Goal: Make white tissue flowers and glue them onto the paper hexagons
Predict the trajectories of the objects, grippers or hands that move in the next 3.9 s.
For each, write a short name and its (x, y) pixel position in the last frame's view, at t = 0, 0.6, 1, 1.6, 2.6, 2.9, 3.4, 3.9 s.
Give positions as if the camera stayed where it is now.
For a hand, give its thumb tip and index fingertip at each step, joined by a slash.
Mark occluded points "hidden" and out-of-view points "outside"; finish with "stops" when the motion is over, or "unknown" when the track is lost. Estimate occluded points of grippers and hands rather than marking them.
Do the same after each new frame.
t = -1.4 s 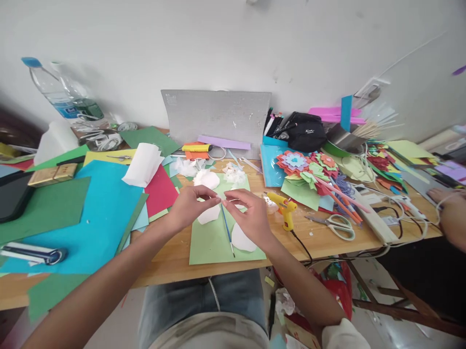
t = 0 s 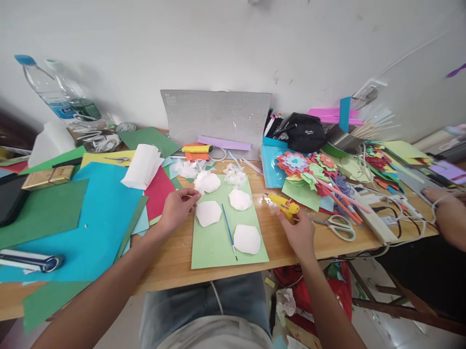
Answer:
yellow hot glue gun: (287, 207) (236, 186) (226, 187) (224, 188) (223, 190) (224, 190) (238, 185) (293, 205)
right hand: (280, 211)/(285, 209) (234, 193)/(238, 197) (224, 193)/(226, 196) (223, 194)/(225, 193) (224, 196)/(225, 195) (224, 196)/(226, 195) (234, 191)/(237, 196) (288, 208)/(288, 210)

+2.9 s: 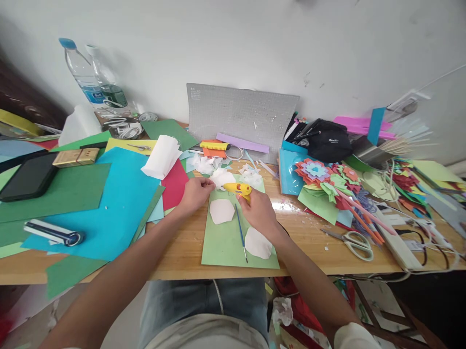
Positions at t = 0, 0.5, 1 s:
yellow hot glue gun: (240, 189) (257, 186) (311, 215)
right hand: (240, 195)/(241, 195) (252, 191)/(253, 197) (305, 217)/(303, 219)

